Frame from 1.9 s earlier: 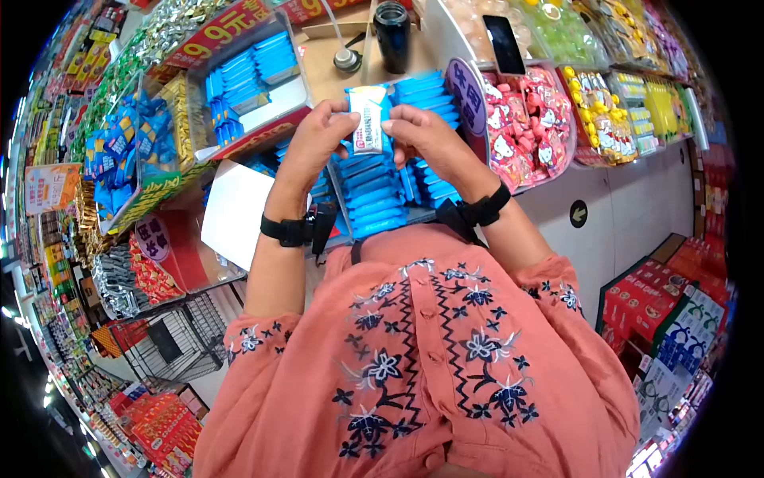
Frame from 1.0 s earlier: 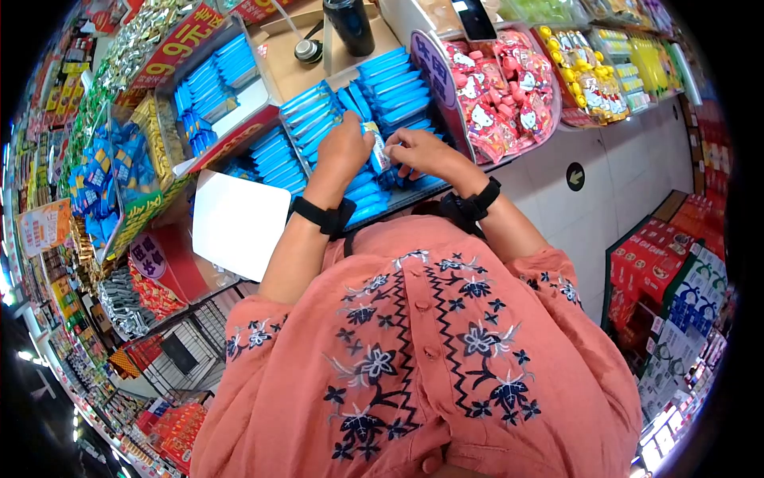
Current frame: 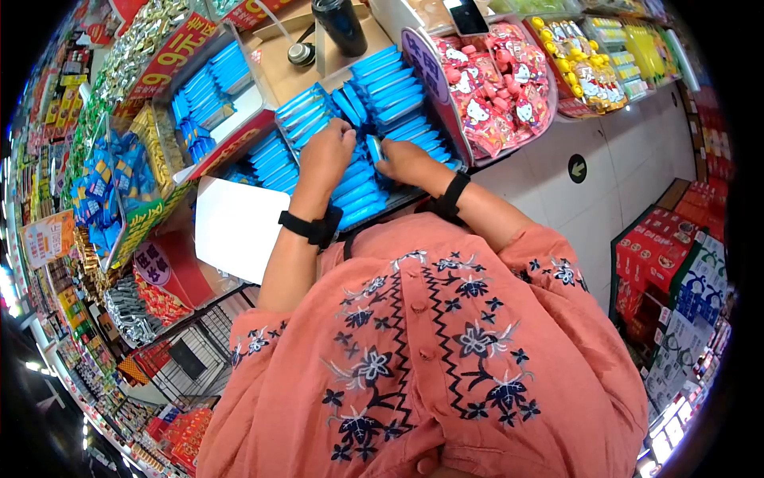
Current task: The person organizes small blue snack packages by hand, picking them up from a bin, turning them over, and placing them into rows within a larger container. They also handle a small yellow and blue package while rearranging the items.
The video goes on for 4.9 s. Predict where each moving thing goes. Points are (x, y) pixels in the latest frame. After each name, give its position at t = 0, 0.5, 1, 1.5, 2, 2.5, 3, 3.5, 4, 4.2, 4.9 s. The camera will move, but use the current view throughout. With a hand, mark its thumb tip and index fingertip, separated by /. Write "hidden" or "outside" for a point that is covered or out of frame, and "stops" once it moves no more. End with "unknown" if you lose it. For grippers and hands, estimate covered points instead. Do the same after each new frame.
blue snack package with white and yellow label: hidden hidden hidden hidden (226, 101) (272, 109) (304, 126) (353, 140) (386, 161) (377, 156) (370, 151)
left hand: (353, 132)/(347, 129) (322, 141)/(318, 142) (199, 87)/(201, 91) (231, 82)/(228, 78) (229, 79)/(225, 75) (251, 108)/(261, 102) (285, 121)/(296, 115) (348, 135)/(332, 113) (369, 136)/(359, 125) (351, 136)/(344, 132) (306, 146)/(303, 144)
right hand: (380, 166)/(384, 152) (383, 154)/(382, 148) (353, 130)/(354, 131) (346, 121)/(346, 124) (343, 121)/(343, 125) (309, 97)/(307, 101) (324, 104)/(320, 111) (375, 118)/(373, 114) (392, 142)/(390, 142) (386, 153)/(391, 143) (377, 153)/(383, 138)

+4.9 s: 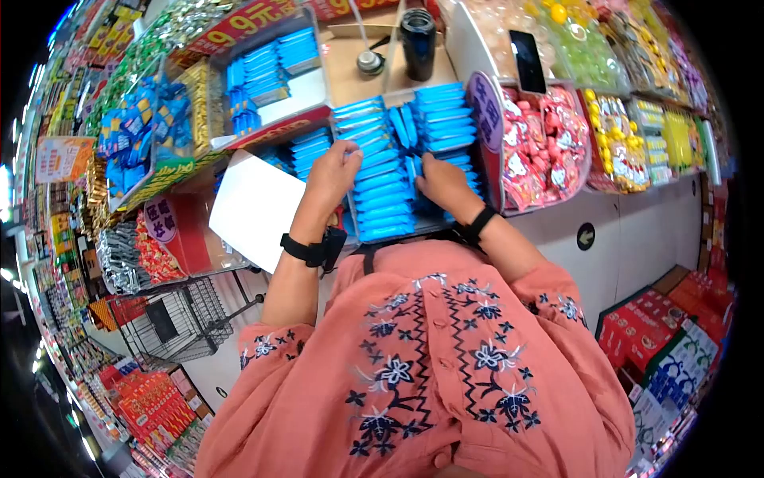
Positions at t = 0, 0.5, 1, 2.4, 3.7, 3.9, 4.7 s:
blue snack package with white and yellow label: hidden (270, 92) (276, 91) (389, 157) (422, 177) (423, 180) hidden
left hand: (360, 154)/(356, 150) (266, 83)/(266, 81) (269, 93)/(269, 87) (382, 158)/(367, 140) (422, 175)/(418, 168) (424, 183)/(421, 174) (424, 194)/(428, 162)
right hand: (420, 178)/(428, 166) (411, 147)/(413, 154) (402, 147)/(403, 153) (438, 183)/(426, 179) (430, 192)/(426, 187) (428, 190)/(424, 185) (435, 192)/(429, 187)

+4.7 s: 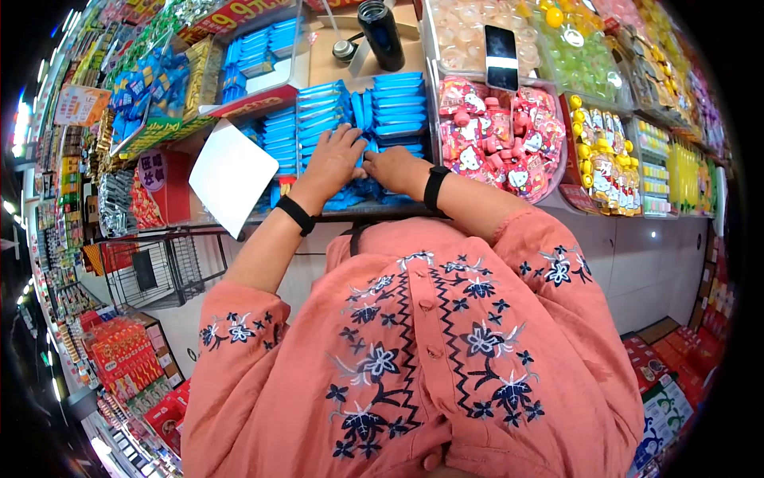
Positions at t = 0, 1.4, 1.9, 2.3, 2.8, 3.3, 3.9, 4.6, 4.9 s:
blue snack package with white and yellow label: hidden hidden hidden hidden (257, 66) (267, 66) (234, 49) (289, 87) (301, 75)
left hand: (360, 172)/(366, 142) (359, 151)/(361, 149) (284, 83)/(285, 73) (217, 55)/(217, 52) (252, 63)/(252, 60) (258, 63)/(259, 60) (218, 46)/(228, 52) (254, 70)/(277, 76) (276, 76)/(293, 75)
right hand: (375, 174)/(372, 169) (377, 163)/(378, 165) (375, 131)/(370, 129) (350, 130)/(347, 129) (355, 138)/(352, 138) (352, 138)/(350, 139) (302, 96)/(307, 91) (301, 89)/(303, 86) (309, 87)/(316, 77)

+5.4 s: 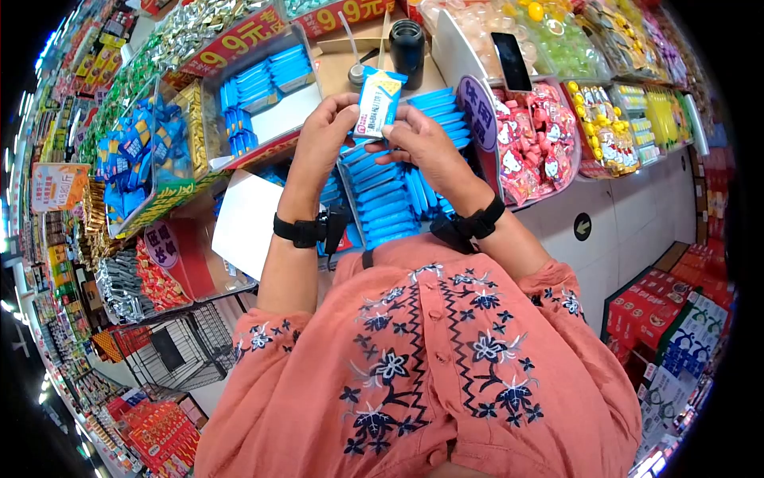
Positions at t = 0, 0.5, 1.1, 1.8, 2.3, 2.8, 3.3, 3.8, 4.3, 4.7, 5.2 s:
blue snack package with white and yellow label: (378, 104) (382, 106) (422, 117) (413, 133) (414, 136) (443, 128) (443, 124) (422, 122) (417, 137) (426, 131) (433, 121)
left hand: (356, 106)/(363, 102) (370, 107)/(371, 107) (387, 123)/(390, 117) (398, 156)/(392, 147) (401, 158)/(393, 147) (403, 159)/(403, 146) (403, 159)/(404, 145) (403, 159)/(403, 146) (400, 156)/(403, 139) (397, 140)/(393, 125) (418, 111)/(417, 100)
right hand: (388, 126)/(381, 117) (394, 126)/(390, 117) (421, 128)/(424, 119) (418, 149)/(428, 139) (421, 148)/(429, 140) (453, 133)/(428, 133) (456, 131)/(438, 132) (428, 138)/(438, 135) (440, 148)/(442, 134) (453, 148)/(454, 134) (451, 141)/(456, 125)

